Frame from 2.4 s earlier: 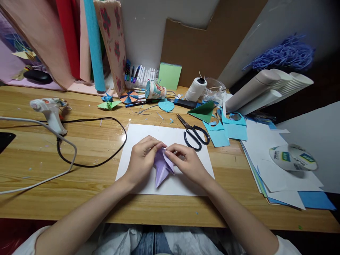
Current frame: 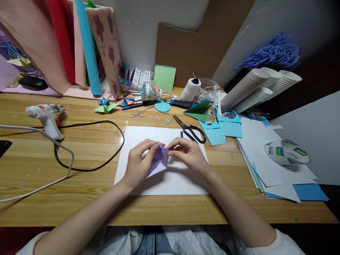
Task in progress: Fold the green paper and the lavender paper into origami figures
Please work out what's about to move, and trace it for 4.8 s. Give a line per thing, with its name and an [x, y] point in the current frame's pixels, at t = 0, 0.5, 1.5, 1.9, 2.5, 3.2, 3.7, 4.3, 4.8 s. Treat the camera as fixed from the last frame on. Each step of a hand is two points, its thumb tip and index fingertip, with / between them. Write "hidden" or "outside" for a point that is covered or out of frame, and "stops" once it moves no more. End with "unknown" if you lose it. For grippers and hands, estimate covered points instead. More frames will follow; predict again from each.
lavender origami paper: [159, 160] [164, 149] [164, 143] [164, 144] [162, 139] [160, 142] [162, 142] [164, 153] [166, 156]
left hand: [159, 146]/[164, 148] [168, 157]/[169, 150] [161, 153]/[161, 155] [163, 154]/[162, 154] [159, 142]/[161, 135] [157, 142]/[159, 134] [157, 141]/[158, 132] [163, 151]/[161, 142] [175, 169]/[172, 146]
right hand: [167, 153]/[168, 149] [172, 152]/[172, 154] [170, 154]/[166, 154] [173, 152]/[167, 154] [173, 143]/[170, 136] [171, 142]/[171, 146] [171, 144]/[171, 141] [167, 151]/[169, 151] [167, 148]/[171, 148]

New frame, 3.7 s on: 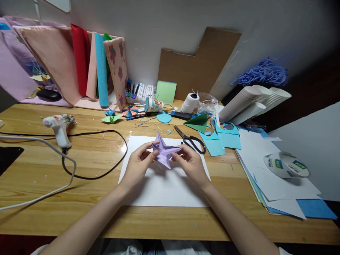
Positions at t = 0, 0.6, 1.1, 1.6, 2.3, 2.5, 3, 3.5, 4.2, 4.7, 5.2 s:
lavender origami paper: [164, 152] [165, 162] [167, 165] [165, 161] [168, 168] [167, 168] [165, 165] [166, 164] [163, 160] [162, 160] [166, 158]
left hand: [159, 151]/[160, 142] [164, 161]/[163, 151] [176, 178]/[173, 156] [169, 164]/[170, 161] [170, 166]/[171, 177] [173, 172]/[171, 178] [167, 159]/[168, 169] [167, 160]/[170, 170] [167, 158]/[170, 164] [167, 157]/[169, 166] [162, 152]/[169, 160]
right hand: [172, 154]/[172, 151] [169, 161]/[171, 161] [168, 158]/[172, 158] [171, 154]/[169, 157] [168, 162]/[168, 158] [168, 163]/[171, 163] [168, 158]/[170, 159] [168, 158]/[167, 161] [167, 158]/[167, 154] [164, 165]/[170, 163] [171, 159]/[168, 156]

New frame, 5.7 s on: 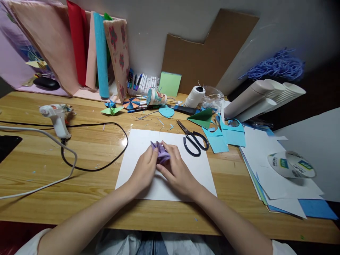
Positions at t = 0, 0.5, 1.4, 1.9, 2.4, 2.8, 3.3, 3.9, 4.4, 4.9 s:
lavender origami paper: [161, 152] [166, 150] [172, 158] [170, 155] [167, 157] [171, 167] [170, 166] [168, 151] stops
left hand: [158, 148]/[162, 152] [167, 157]/[171, 156] [168, 164]/[166, 166] [169, 161]/[165, 163] [167, 154]/[166, 158] [174, 161]/[170, 166] [177, 164]/[172, 174] [166, 152]/[170, 162] [174, 164]/[166, 137] [164, 154]/[171, 144]
right hand: [160, 165]/[161, 142] [168, 157]/[158, 150] [176, 159]/[177, 155] [173, 159]/[170, 157] [167, 155]/[169, 159] [171, 151]/[175, 165] [169, 152]/[174, 165] [173, 151]/[167, 147] [170, 158]/[168, 157] [170, 156]/[169, 157]

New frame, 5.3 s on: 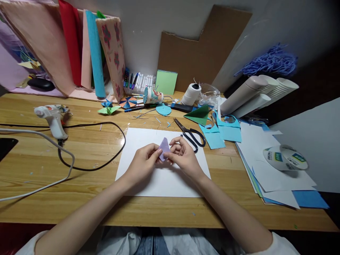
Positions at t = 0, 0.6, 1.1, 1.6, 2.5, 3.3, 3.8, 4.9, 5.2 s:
lavender origami paper: [164, 149] [162, 149] [159, 155] [159, 156] [163, 145] [163, 149] [161, 145] [164, 145] [166, 145]
left hand: [163, 149]/[164, 157] [163, 146]/[167, 154] [160, 145]/[160, 157] [157, 148]/[158, 139] [165, 152]/[168, 156] [162, 146]/[171, 158] [164, 148]/[166, 156] [165, 151]/[161, 165] [165, 153]/[161, 166]
right hand: [164, 153]/[171, 145] [167, 152]/[166, 149] [167, 159]/[158, 160] [159, 159]/[165, 152] [162, 161]/[166, 165] [172, 152]/[169, 152] [172, 145]/[170, 140] [166, 148]/[167, 155] [167, 150]/[167, 155]

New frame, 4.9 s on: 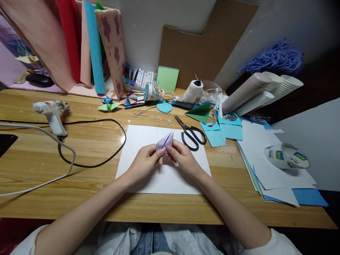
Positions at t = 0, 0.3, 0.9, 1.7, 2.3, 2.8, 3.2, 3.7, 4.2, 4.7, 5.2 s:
lavender origami paper: [165, 142] [166, 142] [174, 148] [173, 152] [170, 153] [167, 154] [164, 149] [162, 151] [164, 156] stops
left hand: [165, 148]/[162, 162] [166, 150]/[162, 163] [159, 158]/[163, 164] [163, 159]/[167, 165] [172, 158]/[167, 168] [169, 150]/[172, 160] [165, 146]/[165, 162] [169, 153]/[162, 162] [169, 156]/[161, 166] stops
right hand: [166, 146]/[167, 153] [167, 147]/[168, 152] [165, 151]/[166, 152] [171, 146]/[170, 153] [176, 138]/[164, 148] [173, 140]/[163, 149] [174, 142]/[175, 141] [170, 152]/[173, 151] [171, 153]/[174, 154] [170, 157]/[174, 157] [176, 154]/[176, 156]

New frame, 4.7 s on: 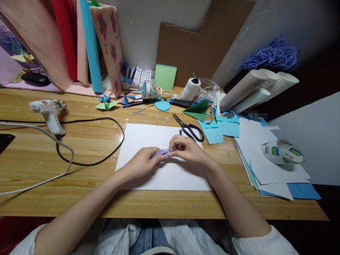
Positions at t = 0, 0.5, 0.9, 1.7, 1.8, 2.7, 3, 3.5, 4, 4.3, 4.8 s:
left hand: [167, 155]/[159, 165] [167, 155]/[158, 166] [164, 154]/[157, 162] [163, 151]/[157, 159] [163, 151]/[156, 160] [164, 148]/[158, 160] stops
right hand: [168, 154]/[172, 154] [174, 151]/[173, 153] [174, 147]/[173, 149] [170, 145]/[171, 147] [170, 146]/[171, 147] [170, 143]/[170, 146] [166, 148]/[169, 149] [171, 145]/[169, 145] [168, 140]/[168, 145] stops

